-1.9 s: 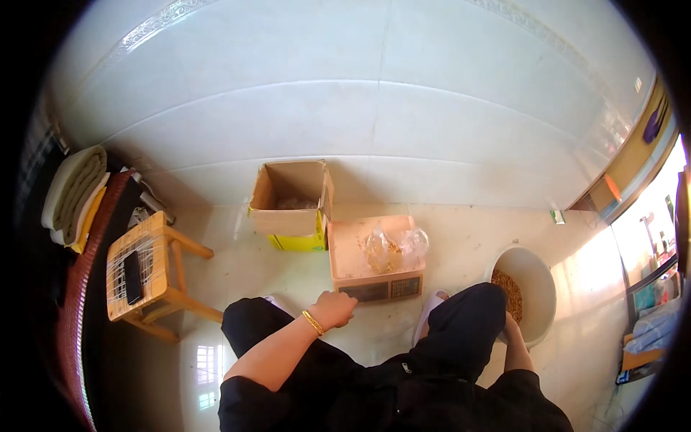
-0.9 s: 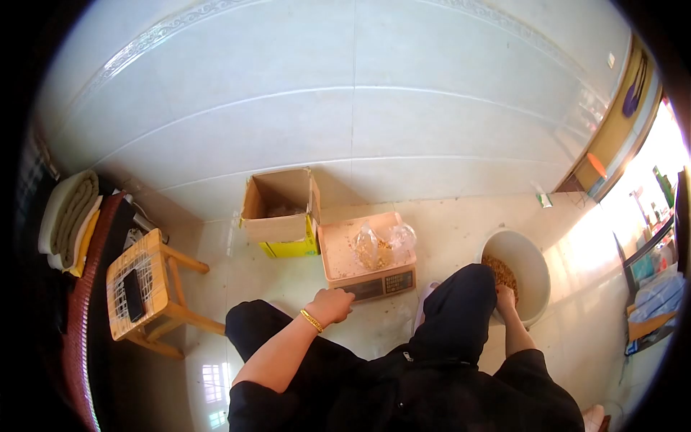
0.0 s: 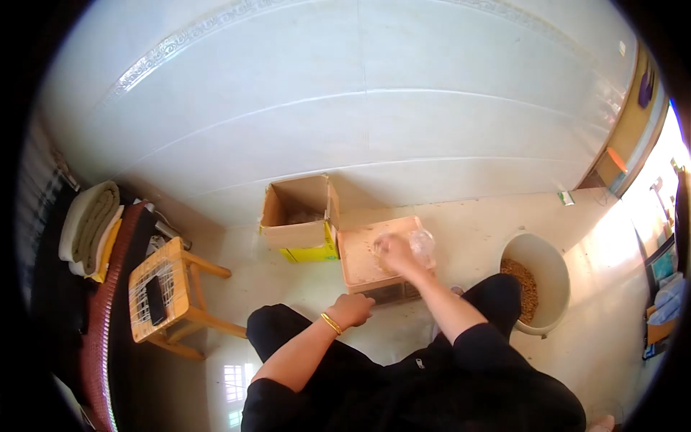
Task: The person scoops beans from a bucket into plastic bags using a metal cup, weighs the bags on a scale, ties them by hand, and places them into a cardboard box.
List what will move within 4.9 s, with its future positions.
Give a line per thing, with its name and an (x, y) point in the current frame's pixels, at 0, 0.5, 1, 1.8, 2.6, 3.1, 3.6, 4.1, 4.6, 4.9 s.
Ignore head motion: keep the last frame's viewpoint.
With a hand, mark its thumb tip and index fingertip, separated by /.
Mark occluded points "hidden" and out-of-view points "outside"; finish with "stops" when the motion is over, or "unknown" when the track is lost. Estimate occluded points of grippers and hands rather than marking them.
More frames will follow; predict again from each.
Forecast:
clear plastic bag of beans: (404, 251) (404, 246) (405, 248) (393, 237) (395, 244) (398, 246) (396, 245) (387, 244) (390, 251) (392, 252)
left hand: (369, 316)/(368, 306) (380, 313)/(378, 303) (392, 264)/(393, 240) (383, 214)/(383, 212) (389, 233)/(395, 227) (390, 243)/(391, 238) (390, 245)/(388, 244) (388, 238)/(392, 244) (361, 240)/(366, 239) (357, 244)/(360, 243)
right hand: (385, 248)/(380, 240) (417, 250)/(424, 238) (422, 253)/(430, 233) (411, 210)/(411, 211) (394, 235)/(395, 246) (400, 237)/(399, 244) (396, 243)/(397, 241) (394, 244)/(393, 238) (411, 248)/(412, 246) (425, 254)/(424, 256)

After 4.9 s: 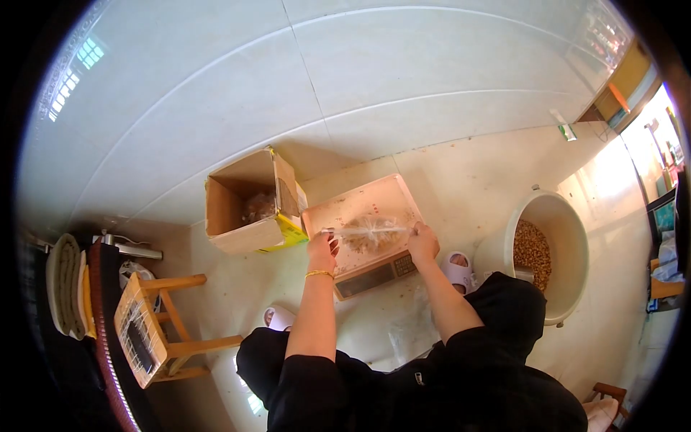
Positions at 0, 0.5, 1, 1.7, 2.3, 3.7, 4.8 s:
left hand: (325, 230)/(329, 228) (342, 222)/(350, 222) (356, 227)/(363, 215) (351, 235)/(354, 229) (374, 236)/(370, 235) (366, 237)/(367, 234) (375, 242)/(370, 226)
right hand: (415, 230)/(415, 232) (378, 217)/(374, 219) (370, 235)/(367, 232) (372, 230)/(371, 234) (376, 231)/(375, 228) (374, 240)/(375, 239) (404, 228)/(406, 222)

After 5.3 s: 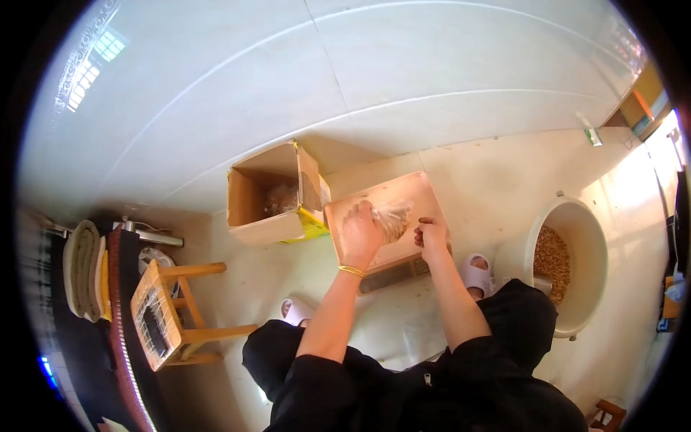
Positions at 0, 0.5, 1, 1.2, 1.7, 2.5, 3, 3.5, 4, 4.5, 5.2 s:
clear plastic bag of beans: (389, 222) (270, 167) (280, 196) stops
empty clear plastic bag: hidden hidden hidden hidden hidden hidden (498, 304) (494, 313) (555, 317) (356, 285) (358, 279)
left hand: (371, 214)/(370, 209) (252, 147)/(243, 149) (260, 186)/(249, 178) (264, 208)/(259, 194) (346, 320)/(349, 299) (349, 311)/(351, 293) (351, 311)/(353, 294) (357, 308)/(361, 290) (368, 306)/(372, 285) (336, 274)/(346, 263) (337, 276)/(340, 257)
right hand: (421, 227)/(421, 219) (409, 231)/(407, 226) (409, 232)/(406, 228) (402, 231)/(400, 228) (406, 228)/(402, 224) (486, 362)/(487, 357) (493, 311)/(500, 306) (498, 323)/(493, 325) (589, 338)/(572, 347) (393, 289)/(385, 294) (396, 298)/(385, 268)

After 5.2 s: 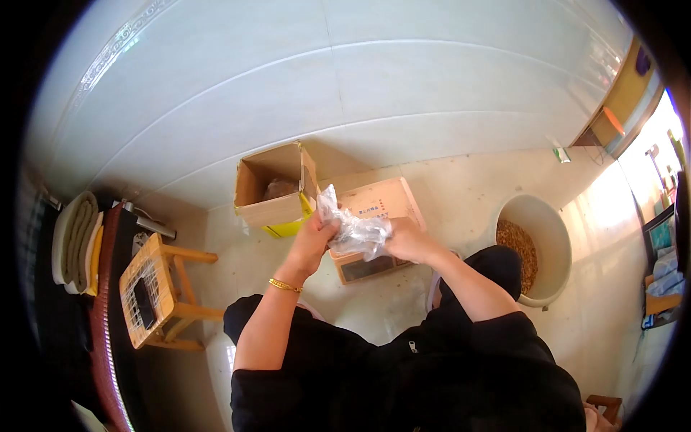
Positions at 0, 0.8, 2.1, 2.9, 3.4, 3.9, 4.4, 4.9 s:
empty clear plastic bag: (353, 228) (372, 224) (363, 230) (366, 225) (369, 226) (350, 232) (365, 233) (369, 238)
left hand: (338, 223)/(340, 211) (362, 245)/(345, 217) (308, 203)/(316, 203) (329, 218)/(316, 195) (330, 221)/(317, 198) (331, 221)/(319, 198) (334, 225)/(321, 201) (338, 223)/(325, 201)
right hand: (382, 243)/(374, 221) (393, 219)/(389, 218) (394, 268)/(390, 259) (390, 248)/(385, 236) (392, 253)/(384, 247) (381, 260)/(371, 250) (524, 280)/(525, 276) (503, 260)/(501, 255)

